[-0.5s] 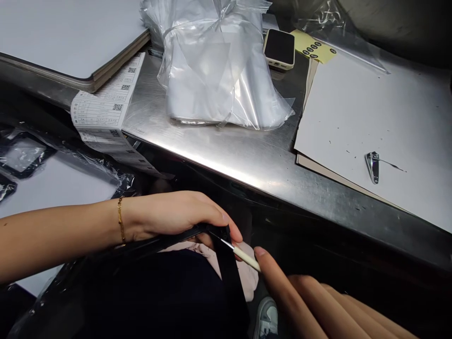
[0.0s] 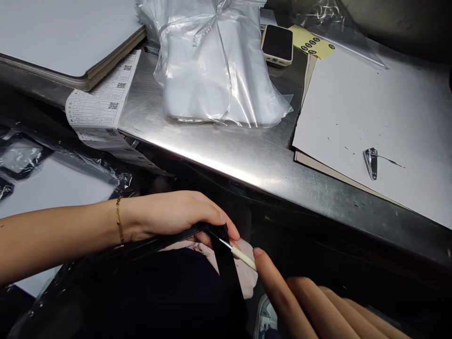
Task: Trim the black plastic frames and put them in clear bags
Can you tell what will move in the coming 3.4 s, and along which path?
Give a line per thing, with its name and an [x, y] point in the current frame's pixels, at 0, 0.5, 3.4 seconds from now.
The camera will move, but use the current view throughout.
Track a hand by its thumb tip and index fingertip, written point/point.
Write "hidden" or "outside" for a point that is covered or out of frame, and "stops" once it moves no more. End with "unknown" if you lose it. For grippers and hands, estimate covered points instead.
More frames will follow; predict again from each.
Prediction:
cream craft knife: hidden [299, 237] [384, 177]
black plastic frame: [169, 287] [166, 274] [190, 272]
left hand: [227, 218]/[241, 243] [222, 213]/[236, 238] [253, 224]/[258, 247]

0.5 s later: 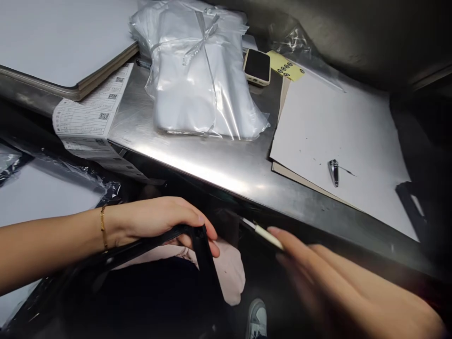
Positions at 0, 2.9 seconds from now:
cream craft knife: [272, 239] [332, 187]
black plastic frame: [152, 282] [175, 278]
left hand: [206, 220]/[218, 243] [233, 229]/[238, 251]
right hand: [289, 243]/[276, 214] [238, 271]/[230, 262]

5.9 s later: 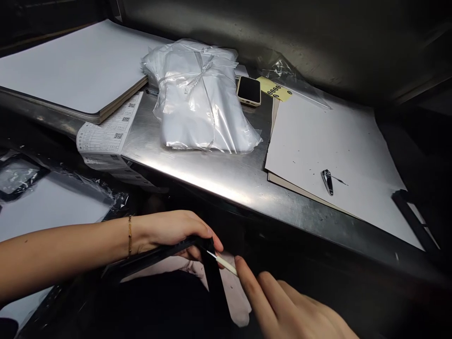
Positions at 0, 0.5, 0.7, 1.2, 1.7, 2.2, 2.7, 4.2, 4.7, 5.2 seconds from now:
cream craft knife: hidden hidden [283, 184] [292, 196] stops
black plastic frame: [166, 287] [163, 284] [162, 286] [160, 287] [157, 286] [157, 278] [167, 245] hidden hidden hidden
clear plastic bag: hidden hidden hidden hidden hidden hidden hidden [144, 162] [200, 233] [233, 276]
left hand: [211, 233]/[222, 251] [213, 231]/[222, 248] [213, 232]/[223, 249] [212, 236]/[214, 249] [210, 232]/[214, 245] [201, 223]/[210, 234] [150, 228]/[150, 227] unknown

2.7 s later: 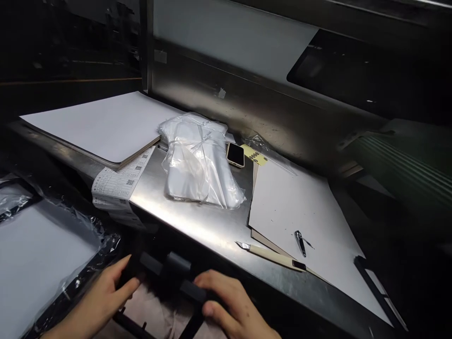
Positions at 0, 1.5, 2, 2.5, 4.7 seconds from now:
black plastic frame: [159, 301] hidden hidden hidden outside
clear plastic bag: hidden [159, 219] [192, 290] outside [150, 330]
right hand: [206, 298]/[200, 286] [165, 230]/[170, 235] unknown

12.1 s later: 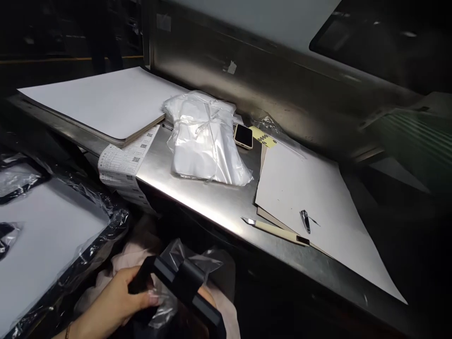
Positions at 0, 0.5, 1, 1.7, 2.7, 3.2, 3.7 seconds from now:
black plastic frame: [177, 306] [168, 282] [184, 313] [160, 292] [164, 301] [177, 286] [188, 278]
clear plastic bag: [188, 245] [194, 293] [173, 296] [204, 277] [189, 273] [181, 270] [189, 274]
left hand: [159, 290]/[152, 289] [163, 262]/[158, 265] [175, 284]/[167, 287] [152, 249]/[163, 256] [158, 275]/[152, 288] [162, 268]/[160, 279] [172, 276]/[171, 304]

